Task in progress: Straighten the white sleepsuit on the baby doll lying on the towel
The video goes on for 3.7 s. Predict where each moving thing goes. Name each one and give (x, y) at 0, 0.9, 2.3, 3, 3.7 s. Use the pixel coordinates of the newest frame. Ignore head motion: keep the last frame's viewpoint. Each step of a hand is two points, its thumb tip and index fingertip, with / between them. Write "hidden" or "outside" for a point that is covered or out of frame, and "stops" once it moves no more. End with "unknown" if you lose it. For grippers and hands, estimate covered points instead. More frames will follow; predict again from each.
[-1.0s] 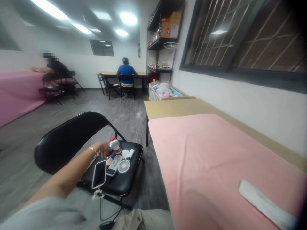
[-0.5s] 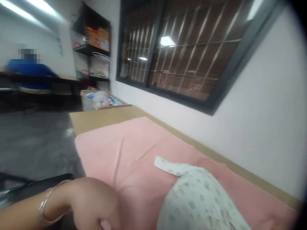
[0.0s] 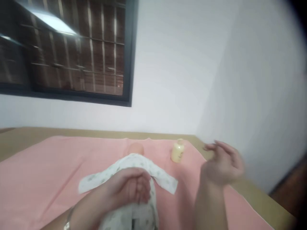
left hand: (141, 172)/(146, 183) (170, 134)/(176, 138) (116, 146)/(126, 143) (139, 146)/(139, 137) (132, 145)/(137, 140)

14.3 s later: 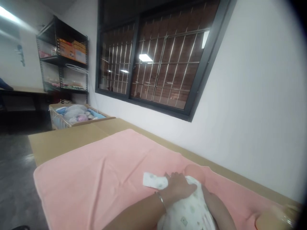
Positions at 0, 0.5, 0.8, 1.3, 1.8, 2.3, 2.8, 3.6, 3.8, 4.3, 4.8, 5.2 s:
baby doll in white patterned sleepsuit: (188, 208) (189, 201) (195, 209) (196, 218) (195, 218) (195, 219) (196, 219) (197, 220) (197, 221) (195, 224) (195, 228) (194, 227)
left hand: (197, 185)/(185, 179) (191, 175)/(184, 178) (193, 179)/(189, 179) (197, 178)/(190, 179) (198, 177)/(192, 180) (199, 180)/(193, 181) (201, 182)/(195, 182) (200, 180)/(192, 180) (200, 183)/(193, 182) (198, 177)/(189, 181) stops
right hand: (197, 189)/(196, 191) (200, 184)/(198, 190) (204, 181)/(202, 188) (210, 181)/(208, 191) (210, 186)/(208, 195) (208, 186)/(208, 196) (207, 184)/(205, 191) (210, 183)/(207, 193) (211, 181)/(207, 192) (206, 182)/(208, 189) (208, 183)/(209, 192) (208, 182)/(209, 192)

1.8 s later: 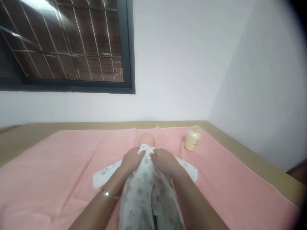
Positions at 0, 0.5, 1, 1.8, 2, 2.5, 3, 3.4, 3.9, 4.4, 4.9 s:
baby doll in white patterned sleepsuit: (148, 187) (148, 187) (148, 186) (149, 187) (150, 187) (149, 189) (150, 192) (150, 192) (150, 193) (150, 193) (151, 196)
right hand: (153, 152)/(154, 159) (152, 153)/(155, 159) (151, 152)/(152, 157) (153, 149)/(154, 157) (154, 147)/(155, 155) (152, 149)/(156, 152) (153, 149)/(157, 153) (153, 148)/(157, 153) (153, 148)/(157, 153) (153, 148)/(157, 153) (153, 152)/(158, 157)

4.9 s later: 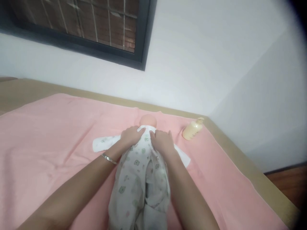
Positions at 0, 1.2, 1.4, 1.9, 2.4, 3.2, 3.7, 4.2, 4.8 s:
baby doll in white patterned sleepsuit: (142, 166) (143, 173) (144, 172) stops
right hand: (152, 131)/(155, 136) (150, 133)/(153, 140) (150, 132)/(153, 140) (149, 135)/(151, 142) (149, 134)/(152, 141) (151, 130)/(153, 135) (149, 130)/(153, 135) (154, 128)/(156, 135) (154, 128)/(156, 136)

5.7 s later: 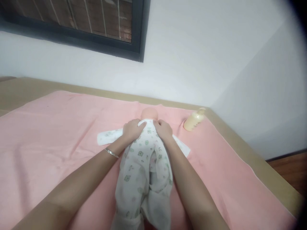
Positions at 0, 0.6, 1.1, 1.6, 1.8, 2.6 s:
baby doll in white patterned sleepsuit: (145, 161) (145, 161) (144, 159) (146, 157) (145, 155) (146, 152)
right hand: (155, 120)/(157, 127) (155, 120)/(156, 127) (152, 127)/(153, 132) (153, 120)/(154, 127) stops

